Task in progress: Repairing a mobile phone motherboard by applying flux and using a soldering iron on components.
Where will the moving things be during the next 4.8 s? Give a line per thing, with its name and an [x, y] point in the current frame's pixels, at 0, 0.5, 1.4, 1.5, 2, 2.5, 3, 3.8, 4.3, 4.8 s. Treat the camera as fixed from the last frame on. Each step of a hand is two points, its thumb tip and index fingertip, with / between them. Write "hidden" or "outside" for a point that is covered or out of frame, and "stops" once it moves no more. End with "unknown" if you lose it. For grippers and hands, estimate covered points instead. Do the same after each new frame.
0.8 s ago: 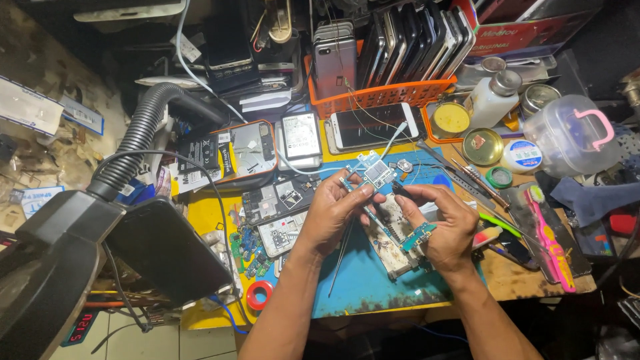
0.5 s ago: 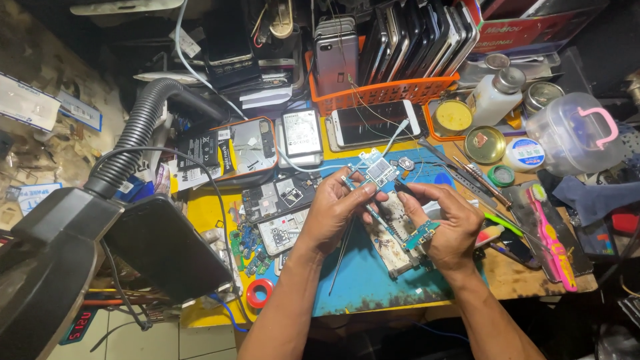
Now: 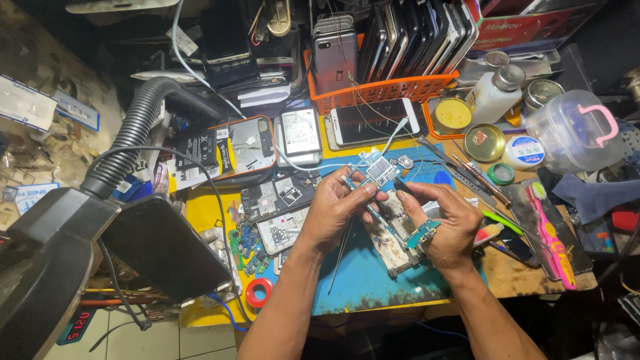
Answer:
right hand: [400, 193]/[408, 184] [412, 194]/[413, 181] [398, 191]/[397, 175] [398, 191]/[397, 176] [400, 190]/[397, 176] [401, 191]/[400, 176] stops

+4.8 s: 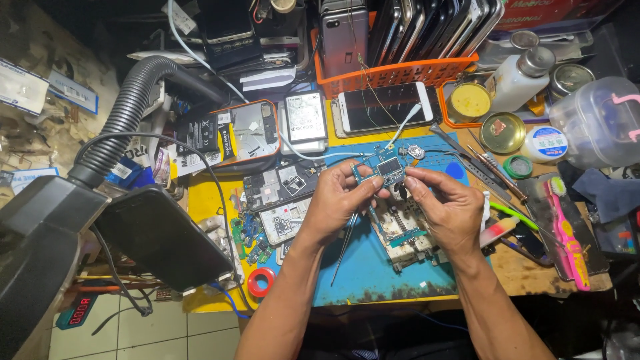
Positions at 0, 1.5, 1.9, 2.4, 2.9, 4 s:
left hand: [384, 181]/[376, 181] [381, 180]/[375, 179] [382, 179]/[376, 178] [371, 171]/[379, 176] stops
right hand: [409, 181]/[410, 171] [408, 182]/[410, 172] [409, 183]/[411, 170] [399, 198]/[411, 183] [405, 193]/[412, 187] [416, 185]/[420, 160]

